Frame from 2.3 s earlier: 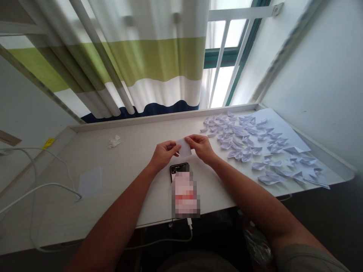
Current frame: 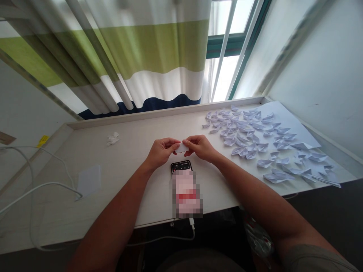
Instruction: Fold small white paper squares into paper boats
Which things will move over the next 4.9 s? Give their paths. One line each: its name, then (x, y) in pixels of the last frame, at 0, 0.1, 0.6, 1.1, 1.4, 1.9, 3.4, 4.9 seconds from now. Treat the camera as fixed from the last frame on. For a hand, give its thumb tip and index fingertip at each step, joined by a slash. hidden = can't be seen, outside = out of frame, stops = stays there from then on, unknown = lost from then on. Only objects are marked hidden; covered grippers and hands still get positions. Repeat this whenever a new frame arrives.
right hand: (181, 141)/(182, 147) (181, 143)/(182, 148) (179, 141)/(183, 148) (182, 150)/(176, 144) (182, 155)/(176, 143) (179, 149)/(178, 142) (184, 137)/(185, 145) (181, 142)/(183, 143)

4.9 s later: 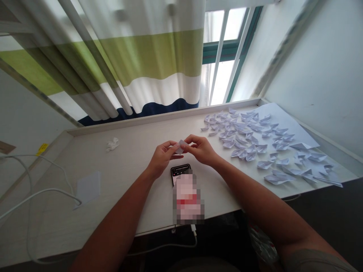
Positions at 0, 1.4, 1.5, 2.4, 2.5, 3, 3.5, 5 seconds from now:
small white origami paper: (181, 147) (184, 140) (184, 139) (186, 142) (185, 141) (184, 143) (180, 145) (180, 148)
right hand: (180, 146)/(182, 146) (181, 143)/(183, 145) (181, 143)/(184, 144) (181, 147)/(189, 137) (182, 145)/(187, 139) (182, 145)/(189, 149) (181, 149)/(178, 142) (179, 157)/(173, 144)

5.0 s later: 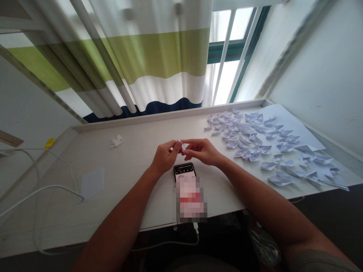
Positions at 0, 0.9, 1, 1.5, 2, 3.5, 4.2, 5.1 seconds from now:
small white origami paper: (184, 147) (182, 147) (182, 148) (183, 148) (183, 150) (179, 151) stops
left hand: (183, 143)/(183, 151) (180, 143)/(182, 146) (181, 141)/(182, 144) (184, 142)/(183, 143) (186, 143)/(184, 145) (182, 151)/(183, 147) (183, 152)/(183, 150) (185, 151)/(185, 151)
right hand: (184, 155)/(177, 142) (186, 144)/(188, 151) (187, 142)/(189, 151) (187, 142)/(189, 150) (185, 146)/(189, 152) (185, 154)/(181, 154) (185, 158)/(181, 154) (183, 152)/(185, 154)

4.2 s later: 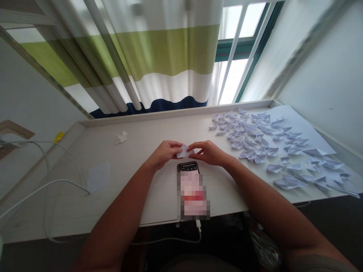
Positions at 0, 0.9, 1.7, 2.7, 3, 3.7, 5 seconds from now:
small white origami paper: (183, 152) (185, 151) (185, 144) (187, 143) (188, 143) (187, 144) (189, 139)
left hand: (187, 151)/(187, 148) (190, 149)/(189, 149) (189, 141)/(185, 138) (191, 143)/(185, 138) (190, 142)/(185, 139) (191, 145)/(186, 138) (189, 140)/(187, 139)
right hand: (189, 157)/(185, 153) (188, 151)/(189, 152) (188, 145)/(192, 144) (191, 141)/(192, 139) (192, 137)/(191, 143) (190, 145)/(191, 145) (191, 142)/(193, 140)

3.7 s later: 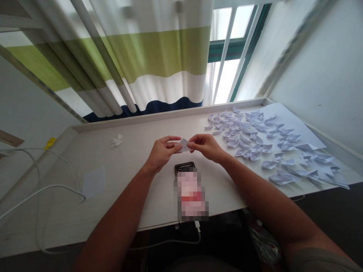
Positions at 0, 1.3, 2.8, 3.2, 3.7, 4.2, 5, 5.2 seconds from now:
right hand: (186, 146)/(188, 146) (187, 143)/(189, 141) (186, 143)/(187, 146) (185, 144)/(186, 145) (186, 143)/(188, 140) (186, 142)/(189, 141) (186, 144)/(187, 139) (185, 145)/(188, 138)

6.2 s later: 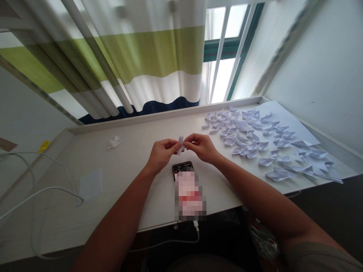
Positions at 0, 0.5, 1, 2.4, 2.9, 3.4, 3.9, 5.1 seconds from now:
small white origami paper: (181, 145) (181, 147) (182, 146) (185, 142) (183, 139) (183, 140) (186, 140) (191, 141)
left hand: (186, 143)/(183, 145) (188, 147)/(185, 147) (187, 144)/(184, 145) (183, 142)/(179, 137) (180, 139)/(177, 138) (181, 141)/(178, 141) (183, 142)/(179, 143) (184, 144)/(182, 142)
right hand: (181, 144)/(184, 144) (182, 145)/(183, 146) (182, 143)/(181, 143) (187, 140)/(182, 141) (184, 139)/(184, 136) (184, 139)/(185, 140) (181, 143)/(183, 141) (182, 144)/(182, 138)

